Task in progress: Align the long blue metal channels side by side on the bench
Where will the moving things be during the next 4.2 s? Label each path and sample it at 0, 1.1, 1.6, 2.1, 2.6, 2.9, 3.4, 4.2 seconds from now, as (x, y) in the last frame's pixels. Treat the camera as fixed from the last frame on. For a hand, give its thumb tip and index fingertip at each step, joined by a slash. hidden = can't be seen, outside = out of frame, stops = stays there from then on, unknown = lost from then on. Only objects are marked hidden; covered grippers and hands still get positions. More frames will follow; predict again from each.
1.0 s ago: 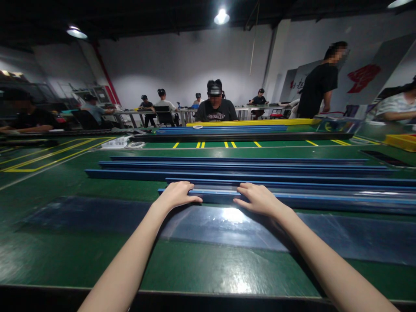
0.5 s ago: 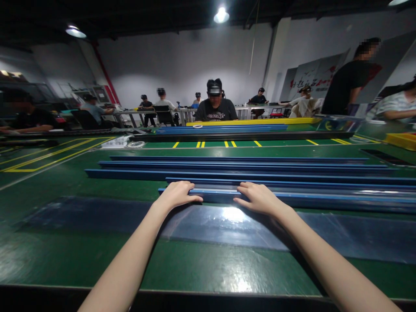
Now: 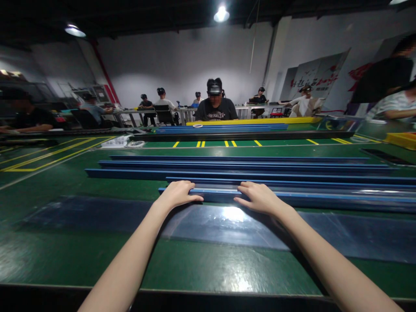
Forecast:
long blue metal channel: (299, 196) (297, 195) (290, 193) (279, 193) (276, 193) (274, 193) (272, 193) (266, 193)
left hand: (203, 198)/(193, 193) (203, 198)/(193, 193) (203, 199)/(195, 196) (198, 201)/(193, 195) (186, 198)/(182, 194) (184, 198)/(180, 195) (181, 197)/(180, 194) (181, 197)/(177, 194)
right hand: (235, 198)/(239, 195) (236, 198)/(240, 196) (233, 195)/(242, 201) (220, 196)/(227, 199) (205, 195)/(209, 196) (209, 194)/(212, 195) (210, 196)/(212, 195) (201, 195)/(209, 197)

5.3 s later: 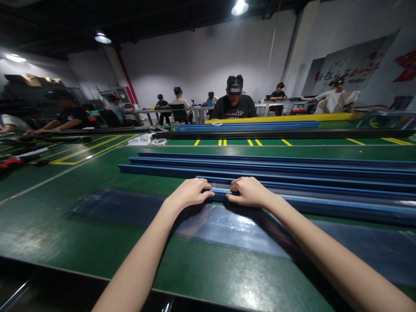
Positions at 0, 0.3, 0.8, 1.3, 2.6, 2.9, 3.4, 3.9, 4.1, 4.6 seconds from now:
long blue metal channel: (317, 200) (317, 201) (312, 201) (312, 202) (362, 206) (356, 205) (340, 198) (309, 198) (304, 196) (290, 192)
left hand: (213, 193)/(210, 195) (214, 193)/(210, 194) (211, 195)/(209, 193) (205, 197)/(204, 194) (256, 202)/(247, 196) (245, 199)/(237, 196) (213, 190)/(208, 189) (240, 196)/(236, 190) (267, 198)/(263, 192) (254, 192)/(252, 193)
right hand: (227, 196)/(236, 199) (224, 194)/(235, 198) (238, 199)/(231, 200) (223, 197)/(225, 198) (289, 201)/(300, 203) (279, 200)/(290, 202) (281, 196)/(285, 195) (301, 195)/(309, 199) (289, 193)/(296, 196) (291, 195)/(291, 195)

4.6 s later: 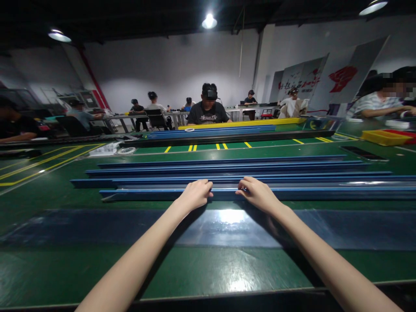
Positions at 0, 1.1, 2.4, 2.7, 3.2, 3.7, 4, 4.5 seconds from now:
long blue metal channel: (237, 189) (228, 188) (229, 184) (228, 178) (229, 174) (229, 179) (228, 178) (225, 179)
left hand: (210, 193)/(209, 193) (214, 191)/(213, 192) (198, 175)/(197, 179) (197, 171)/(196, 174) (193, 168)/(192, 170) (197, 170)/(195, 173) (200, 171)/(199, 171) (203, 172)/(201, 168)
right hand: (237, 191)/(239, 191) (236, 191)/(237, 191) (260, 186)/(268, 188) (256, 181)/(262, 182) (248, 176)/(255, 178) (255, 179)/(262, 181) (257, 180)/(264, 182) (249, 168)/(250, 169)

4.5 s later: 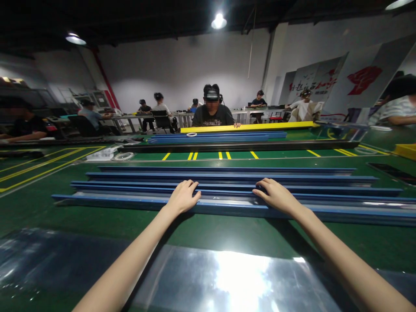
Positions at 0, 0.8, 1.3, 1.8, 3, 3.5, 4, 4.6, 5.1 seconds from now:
long blue metal channel: (224, 185) (225, 184) (227, 185) (228, 162) (223, 215) (223, 219) (222, 220) (224, 225) (222, 219)
left hand: (199, 191)/(198, 184) (208, 175)/(206, 176) (209, 177)/(206, 176) (204, 163)/(203, 164) (187, 214)/(183, 218) (188, 219)/(185, 222) (188, 223)/(185, 225) (190, 227)/(187, 229) (189, 221)/(186, 223)
right hand: (254, 189)/(256, 189) (249, 176)/(251, 177) (248, 177)/(251, 178) (251, 159)/(252, 161) (260, 222)/(264, 226) (257, 226)/(260, 229) (257, 229)/(260, 232) (259, 233)/(261, 236) (255, 227)/(258, 228)

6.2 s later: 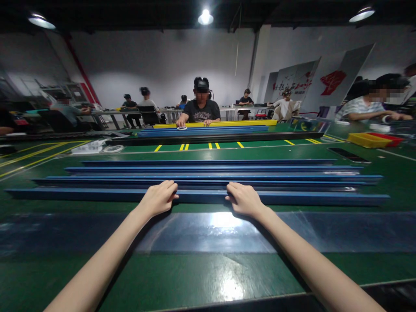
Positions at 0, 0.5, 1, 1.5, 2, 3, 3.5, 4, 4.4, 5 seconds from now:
long blue metal channel: (202, 193) (191, 196) (183, 193) (181, 195) (177, 195) (157, 195) (152, 195) stops
left hand: (175, 193)/(173, 196) (164, 197)/(161, 200) (155, 195)/(152, 195) (204, 197)/(203, 192) (217, 197)/(213, 196) (203, 198)/(197, 196) (213, 198)/(210, 197) (203, 197)/(200, 198) stops
right hand: (228, 197)/(229, 197) (218, 198)/(221, 199) (209, 199)/(211, 199) (244, 195)/(247, 192) (245, 195)/(251, 196) (246, 196)/(249, 198) (234, 197)/(238, 197) (247, 199)/(247, 196) (253, 198)/(257, 199) (253, 199)/(255, 201)

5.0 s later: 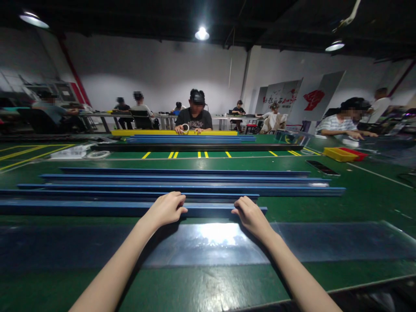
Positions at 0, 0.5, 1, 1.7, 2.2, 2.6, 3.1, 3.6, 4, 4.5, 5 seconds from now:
clear plastic film strip: (200, 244) (200, 244) (200, 244) (201, 246) (197, 246) (194, 230) (193, 211) (195, 202) stops
left hand: (184, 207)/(180, 210) (185, 208)/(182, 209) (202, 217)/(197, 216) (205, 225)/(199, 222) (205, 219)/(199, 220) (202, 208)/(196, 210) (199, 203)/(200, 199) (200, 207)/(200, 199) (197, 204)/(195, 196) (199, 206)/(198, 197) (193, 200)/(188, 199)
right hand: (233, 209)/(235, 212) (233, 209)/(235, 213) (232, 208)/(235, 211) (233, 208)/(235, 211) (233, 208)/(234, 210) (226, 215)/(229, 209) (233, 196)/(233, 202) (252, 187)/(251, 193) (252, 187)/(252, 188) (234, 193)/(238, 200) (227, 202)/(229, 203)

